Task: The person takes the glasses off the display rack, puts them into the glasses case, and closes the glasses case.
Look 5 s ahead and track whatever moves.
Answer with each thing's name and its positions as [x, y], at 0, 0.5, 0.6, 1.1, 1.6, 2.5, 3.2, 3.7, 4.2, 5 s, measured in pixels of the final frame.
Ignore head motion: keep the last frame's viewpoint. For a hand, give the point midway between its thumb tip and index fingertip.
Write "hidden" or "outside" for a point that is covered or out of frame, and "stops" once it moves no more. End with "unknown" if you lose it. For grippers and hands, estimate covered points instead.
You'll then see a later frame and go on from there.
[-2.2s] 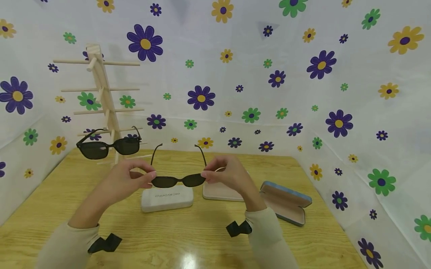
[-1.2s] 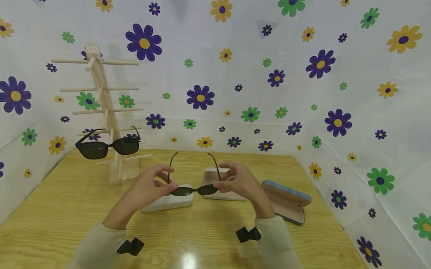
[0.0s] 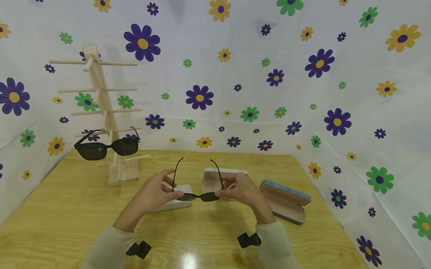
black sunglasses: [199, 197] [197, 197] [196, 196] [196, 197] [195, 196] [195, 195] [195, 195] [195, 194] [200, 193] [217, 186]
left hand: [182, 180] [180, 182] [180, 182] [180, 182] [180, 182] [184, 186] [183, 188] [184, 189] [189, 186] [202, 179]
right hand: [218, 184] [215, 185] [215, 184] [214, 188] [213, 192] [214, 189] [214, 188] [214, 188] [219, 186] [237, 179]

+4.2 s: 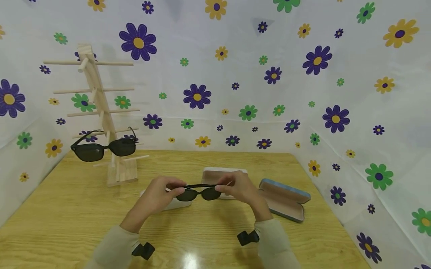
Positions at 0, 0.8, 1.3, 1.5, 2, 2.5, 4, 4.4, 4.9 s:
black sunglasses: [199, 193] [216, 186] [222, 185] stops
left hand: [188, 186] [201, 178] [206, 179] [207, 179] [209, 179] [209, 180] [204, 168] [210, 166] [209, 167]
right hand: [218, 185] [236, 178] [242, 178] [243, 178] [244, 179] [244, 181] [247, 177] [244, 170] [243, 171]

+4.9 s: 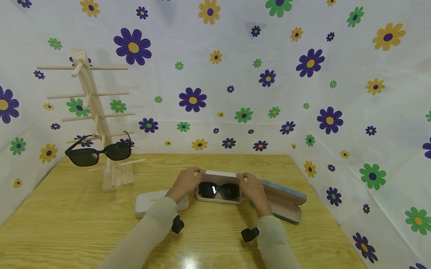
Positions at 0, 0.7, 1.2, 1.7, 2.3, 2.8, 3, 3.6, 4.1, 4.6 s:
left hand: [206, 169] [205, 169] [205, 170] [205, 173] [205, 175] [205, 176] [206, 176] [205, 177] stops
right hand: [239, 173] [238, 170] [238, 170] [237, 174] [237, 177] [237, 178] [237, 179] [237, 180] stops

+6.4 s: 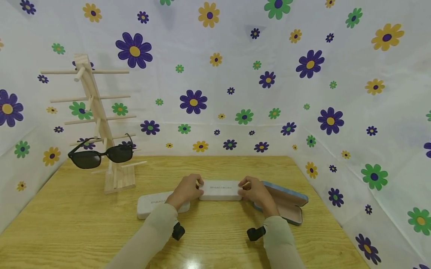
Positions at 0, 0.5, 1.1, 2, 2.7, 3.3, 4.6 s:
white glasses case: [221, 190] [220, 190] [219, 190] [211, 190] stops
left hand: [205, 188] [205, 188] [203, 185] [177, 171] [137, 156] [86, 146] [81, 148]
right hand: [240, 187] [240, 188] [239, 186] [217, 170] [177, 157] [152, 150] [140, 144]

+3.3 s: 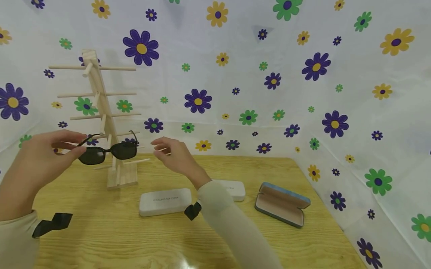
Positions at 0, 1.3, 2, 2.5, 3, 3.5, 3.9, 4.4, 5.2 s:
black sunglasses: [108, 151] [112, 148] [146, 160] [177, 176] [191, 181] [196, 183] stops
left hand: [92, 142] [86, 145] [124, 158] [159, 173] [174, 178] [179, 174] stops
right hand: [156, 148] [145, 142] [176, 152] [201, 164] [212, 171] [216, 172] stops

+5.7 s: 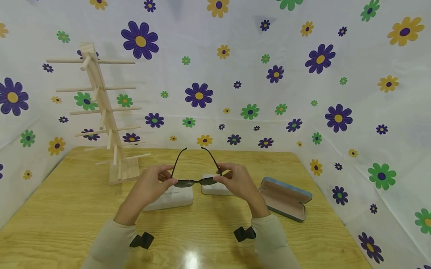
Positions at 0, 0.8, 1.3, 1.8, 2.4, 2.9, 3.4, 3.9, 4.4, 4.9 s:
black sunglasses: [197, 182] [196, 183] [196, 184] [196, 183] [196, 183] [197, 183] [197, 182] [197, 183] [198, 182] [212, 180]
left hand: [178, 172] [178, 172] [178, 173] [178, 173] [178, 172] [179, 173] [182, 176] [182, 177] [184, 176] [196, 173]
right hand: [216, 170] [213, 176] [212, 178] [212, 178] [212, 177] [213, 176] [213, 175] [213, 176] [215, 174] [230, 172]

